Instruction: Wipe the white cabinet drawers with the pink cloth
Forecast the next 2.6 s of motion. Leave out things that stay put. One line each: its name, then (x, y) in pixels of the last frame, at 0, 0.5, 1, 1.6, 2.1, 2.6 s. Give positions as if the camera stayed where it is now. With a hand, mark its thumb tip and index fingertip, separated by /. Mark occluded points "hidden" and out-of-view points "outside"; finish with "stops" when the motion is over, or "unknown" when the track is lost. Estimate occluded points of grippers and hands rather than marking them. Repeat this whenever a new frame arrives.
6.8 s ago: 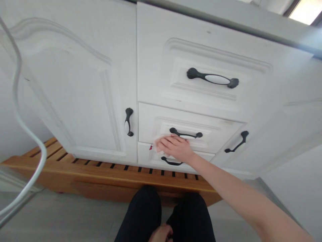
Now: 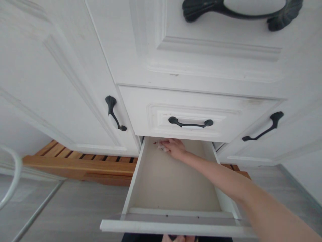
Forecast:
pink cloth: (163, 145) (174, 195) (175, 194) (176, 194) (155, 201) hidden
right hand: (166, 151)/(160, 145) (180, 190)/(170, 189) unknown

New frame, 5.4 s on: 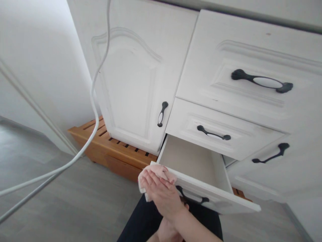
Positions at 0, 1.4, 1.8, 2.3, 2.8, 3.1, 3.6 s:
pink cloth: (155, 177) (221, 163) (232, 166) (170, 140) (165, 155) (183, 166) (227, 171)
right hand: (150, 188)/(143, 177) (223, 169)/(211, 161) (236, 171)/(232, 159) (168, 146)/(161, 137) (169, 159)/(158, 155) (190, 169)/(176, 166) (229, 175)/(219, 168)

